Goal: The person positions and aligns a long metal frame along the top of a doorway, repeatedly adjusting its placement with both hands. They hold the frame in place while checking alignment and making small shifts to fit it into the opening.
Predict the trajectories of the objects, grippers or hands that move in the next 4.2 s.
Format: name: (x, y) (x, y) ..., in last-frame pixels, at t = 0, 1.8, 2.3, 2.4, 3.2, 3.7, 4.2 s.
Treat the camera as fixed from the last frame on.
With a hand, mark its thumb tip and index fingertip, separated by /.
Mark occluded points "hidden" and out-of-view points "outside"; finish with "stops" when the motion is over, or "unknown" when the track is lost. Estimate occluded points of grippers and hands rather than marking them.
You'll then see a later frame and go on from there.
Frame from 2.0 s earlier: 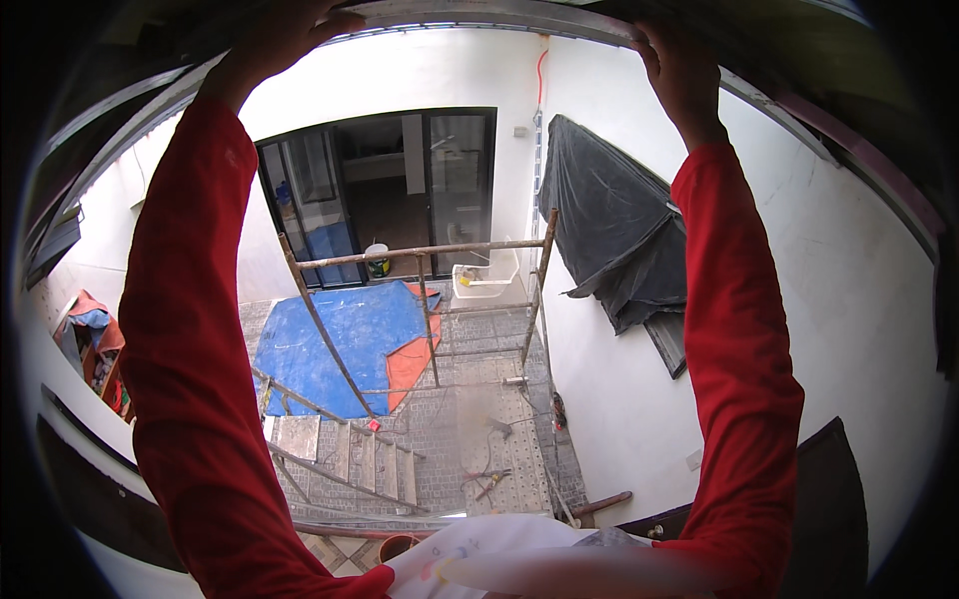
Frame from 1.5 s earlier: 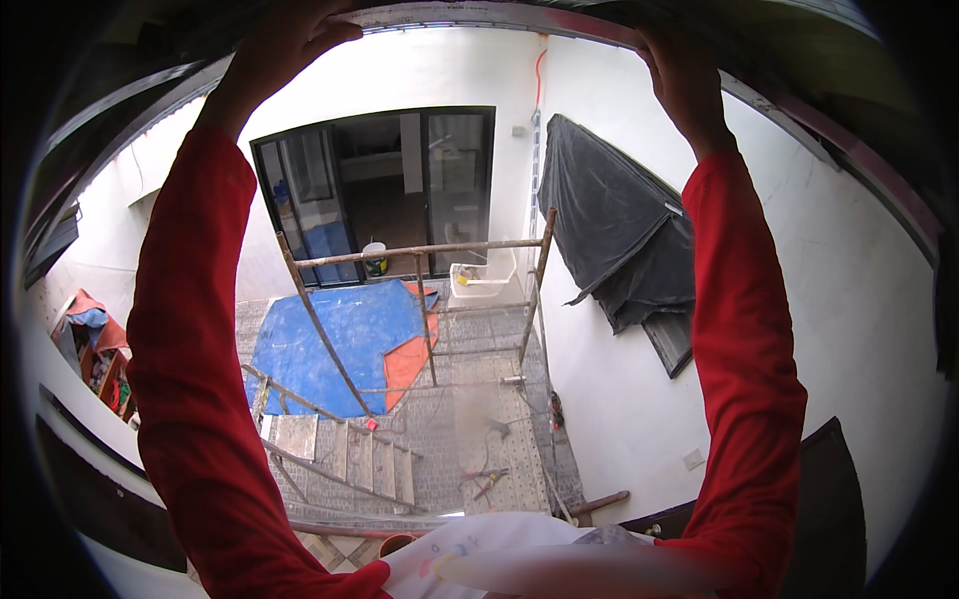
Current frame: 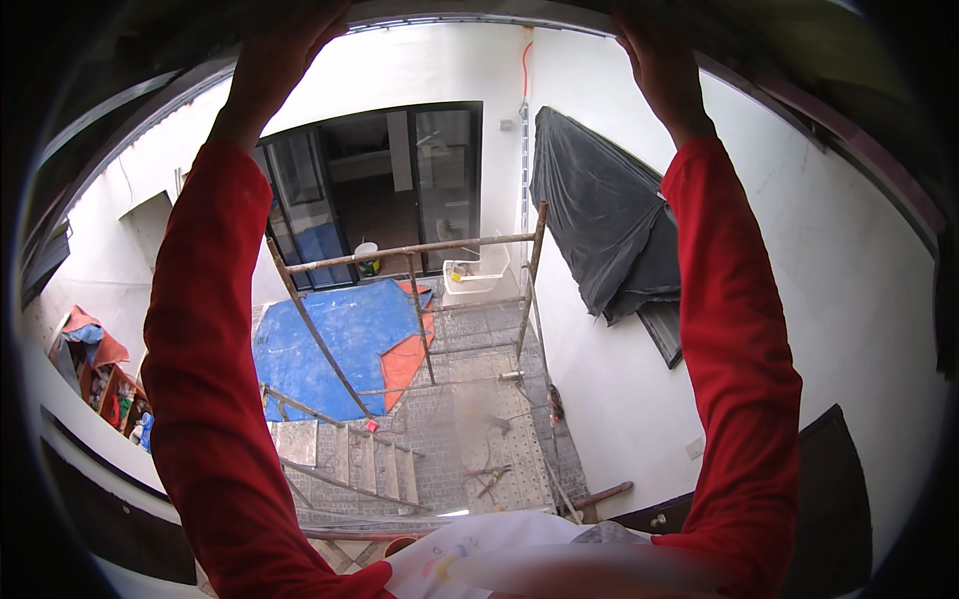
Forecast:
long metal frame channel: (479, 7) hidden hidden hidden (511, 7) outside outside
right hand: (622, 36)/(620, 0) (601, 25)/(617, 11) (601, 25)/(617, 13) (601, 25)/(617, 12) (634, 35)/(637, 18) (632, 25)/(638, 17) (629, 25)/(639, 19)

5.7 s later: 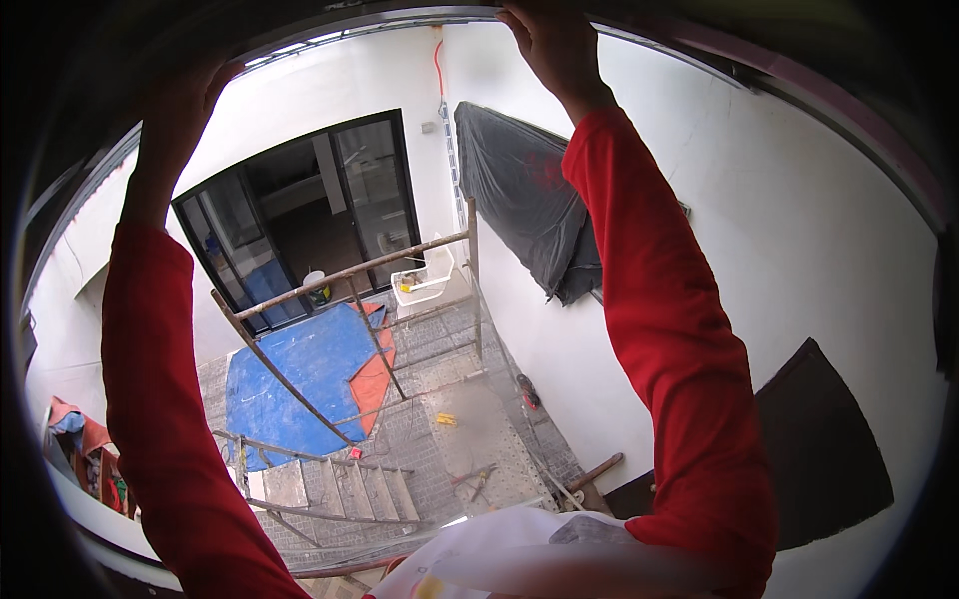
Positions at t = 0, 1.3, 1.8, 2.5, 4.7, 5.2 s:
long metal frame channel: (382, 12) (414, 10) (412, 7) (380, 12) hidden hidden
left hand: (232, 69)/(233, 47) (230, 70)/(232, 45) (223, 74)/(226, 47) (458, 45)/(495, 6) unknown

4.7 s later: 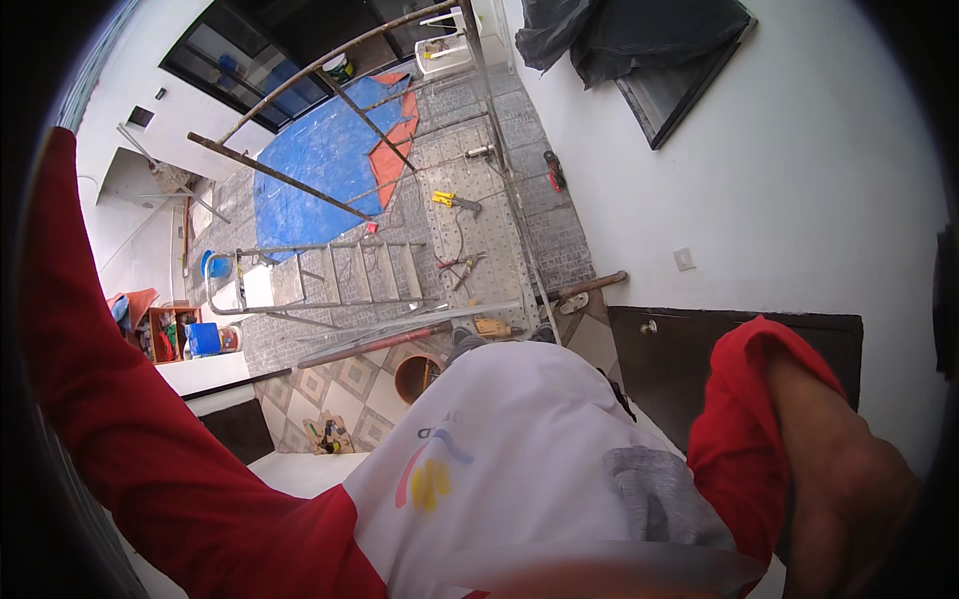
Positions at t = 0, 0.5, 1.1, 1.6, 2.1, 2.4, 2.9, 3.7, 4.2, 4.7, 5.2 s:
pencil: hidden (466, 335) hidden hidden (529, 301) (607, 322) (591, 324) (563, 315) stops

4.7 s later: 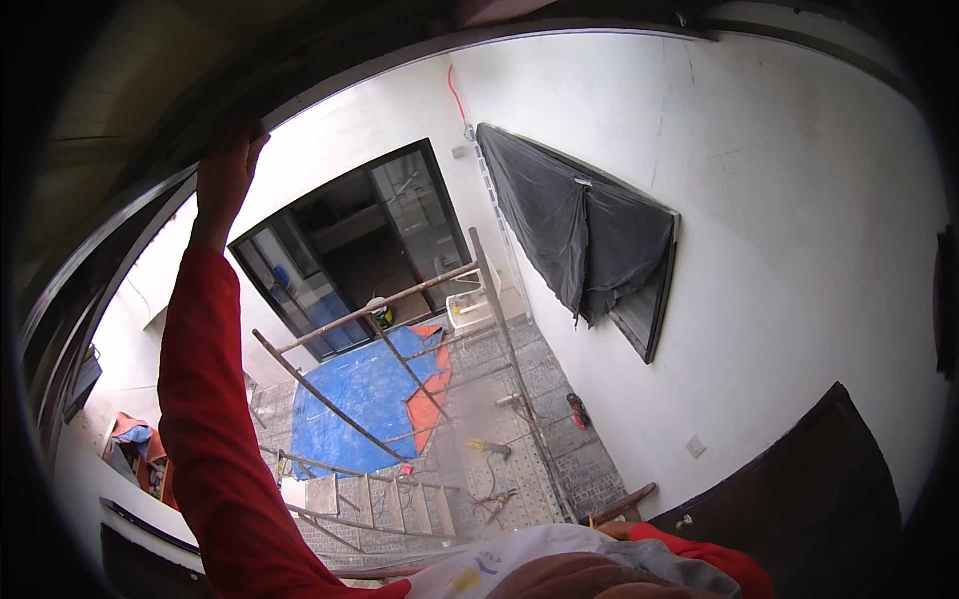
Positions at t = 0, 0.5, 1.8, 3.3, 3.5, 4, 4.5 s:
long metal frame channel: (367, 67) (362, 69) (360, 71) (336, 81) (343, 78) stops
right hand: (590, 538)/(582, 540) (587, 537)/(582, 540) (584, 532)/(583, 540) (602, 530)/(608, 536) stops

